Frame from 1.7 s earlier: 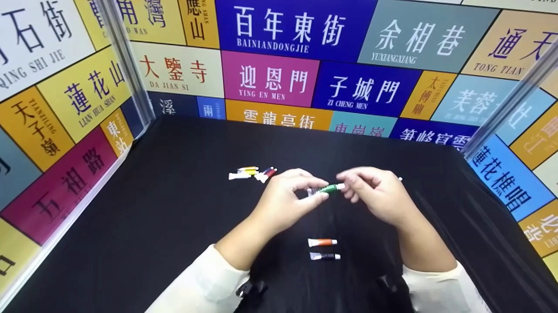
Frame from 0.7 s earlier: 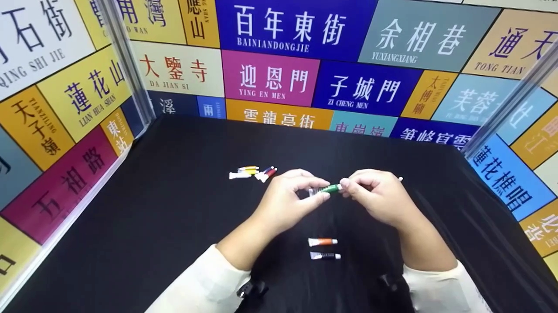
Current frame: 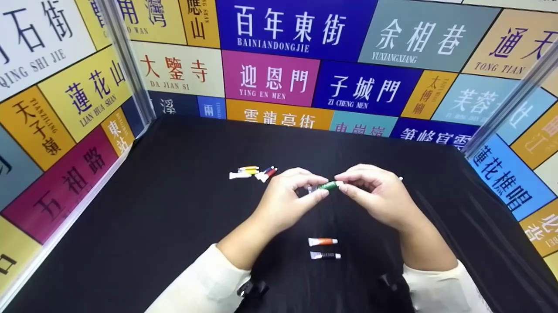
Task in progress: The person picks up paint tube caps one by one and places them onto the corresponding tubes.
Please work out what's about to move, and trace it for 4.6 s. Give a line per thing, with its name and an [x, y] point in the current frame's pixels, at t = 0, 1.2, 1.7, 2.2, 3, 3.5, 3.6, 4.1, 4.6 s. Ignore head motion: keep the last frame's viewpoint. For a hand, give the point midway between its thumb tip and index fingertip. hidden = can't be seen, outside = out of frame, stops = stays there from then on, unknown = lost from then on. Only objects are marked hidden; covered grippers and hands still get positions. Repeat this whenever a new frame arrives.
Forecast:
green paint tube: [326, 186] [328, 209] [323, 225] [324, 231] stops
small white cap: [401, 178] [401, 178] [401, 178] [401, 178] [401, 178] [401, 179] [401, 179] [404, 175] [402, 161]
left hand: [331, 184] [329, 208] [321, 224] [321, 230] [322, 228] [320, 216] [320, 212] [300, 179] [281, 169]
right hand: [343, 181] [357, 172] [397, 154] [407, 159] [405, 171] [401, 175] [401, 176] [402, 168] [398, 153]

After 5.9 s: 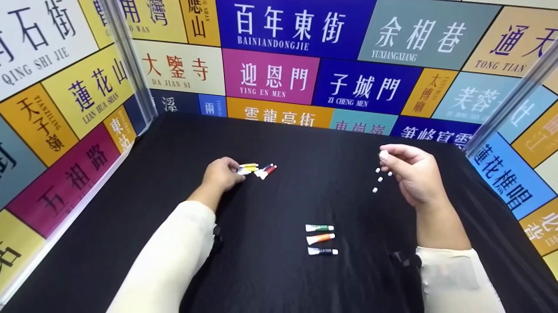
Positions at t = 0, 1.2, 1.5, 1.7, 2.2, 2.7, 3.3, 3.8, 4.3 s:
white paint tube: [242, 172] [255, 167] [267, 164] [277, 163] [290, 161] [307, 163] [322, 166] [327, 173] [330, 176]
small white cap: [383, 154] [375, 157] [375, 158] [375, 161] [375, 162] [375, 165] [370, 166] [366, 164] [355, 169]
left hand: [246, 170] [262, 165] [275, 163] [285, 162] [297, 159] [313, 162] [327, 166] [334, 171] [338, 174]
right hand: [386, 149] [379, 154] [379, 156] [378, 158] [378, 161] [376, 165] [373, 166] [370, 163] [361, 168]

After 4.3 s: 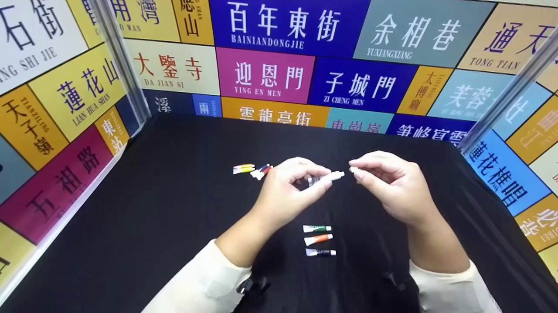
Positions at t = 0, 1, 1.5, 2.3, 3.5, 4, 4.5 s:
small white cap: [353, 169] [344, 177] [346, 177] [341, 174] [340, 174] [338, 177] [335, 176]
right hand: [359, 168] [350, 175] [354, 175] [345, 173] stops

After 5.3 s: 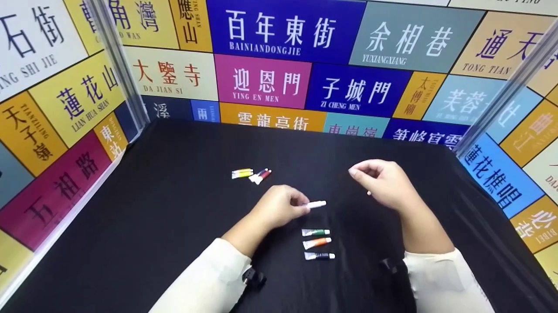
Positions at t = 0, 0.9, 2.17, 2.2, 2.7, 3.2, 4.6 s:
white paint tube: [315, 204] [316, 217] stops
red paint tube: [263, 177] [263, 177] [263, 177] [263, 177] [263, 177] [267, 174] [272, 163]
small white cap: [323, 203] [325, 217] stops
left hand: [314, 204] [313, 216] [266, 154] [266, 155] [271, 167] [272, 171] [279, 160]
right hand: [356, 168] [383, 165] [372, 187] stops

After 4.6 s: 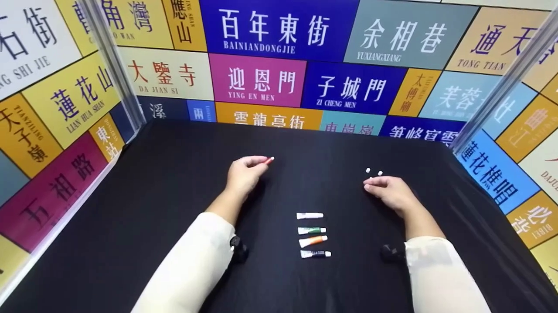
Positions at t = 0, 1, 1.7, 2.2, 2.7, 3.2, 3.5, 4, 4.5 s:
red paint tube: [267, 162] [295, 163] [307, 165] [324, 168] [329, 170] [333, 174] [336, 176] [337, 178] [338, 181]
small white cap: [366, 184] [366, 179] [357, 159] [353, 164] [353, 167] [354, 170] [354, 173] [351, 175] [352, 178]
left hand: [274, 159] [300, 161] [311, 162] [326, 165] [331, 168] [336, 172] [338, 174] [339, 175] [341, 178]
right hand: [369, 182] [370, 175] [362, 157] [359, 161] [359, 166] [360, 170] [360, 171] [356, 173] [358, 176]

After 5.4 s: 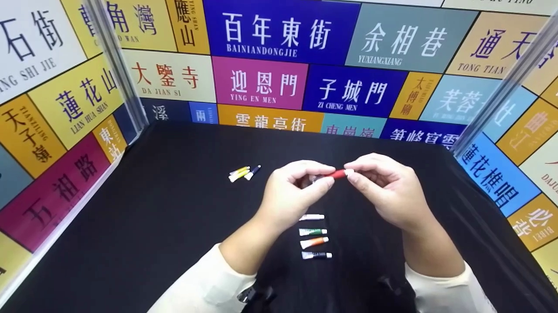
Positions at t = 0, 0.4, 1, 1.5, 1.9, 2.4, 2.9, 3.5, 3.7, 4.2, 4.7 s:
red paint tube: [335, 175] [337, 177] [330, 169] [333, 173] [333, 174] [330, 170] [332, 169] [316, 180] [313, 190] [310, 205] [309, 207]
small white cap: [349, 172] [350, 175] [343, 167] [346, 171] [345, 173] [345, 169] [347, 164] [327, 179] [325, 190] [319, 205] [319, 206]
left hand: [338, 172] [339, 174] [333, 167] [336, 169] [336, 170] [331, 166] [330, 169] [314, 179] [313, 187] [309, 201] [306, 204]
right hand: [353, 171] [355, 175] [349, 169] [350, 169] [349, 172] [349, 168] [351, 163] [359, 157] [359, 157] [363, 154] [376, 145]

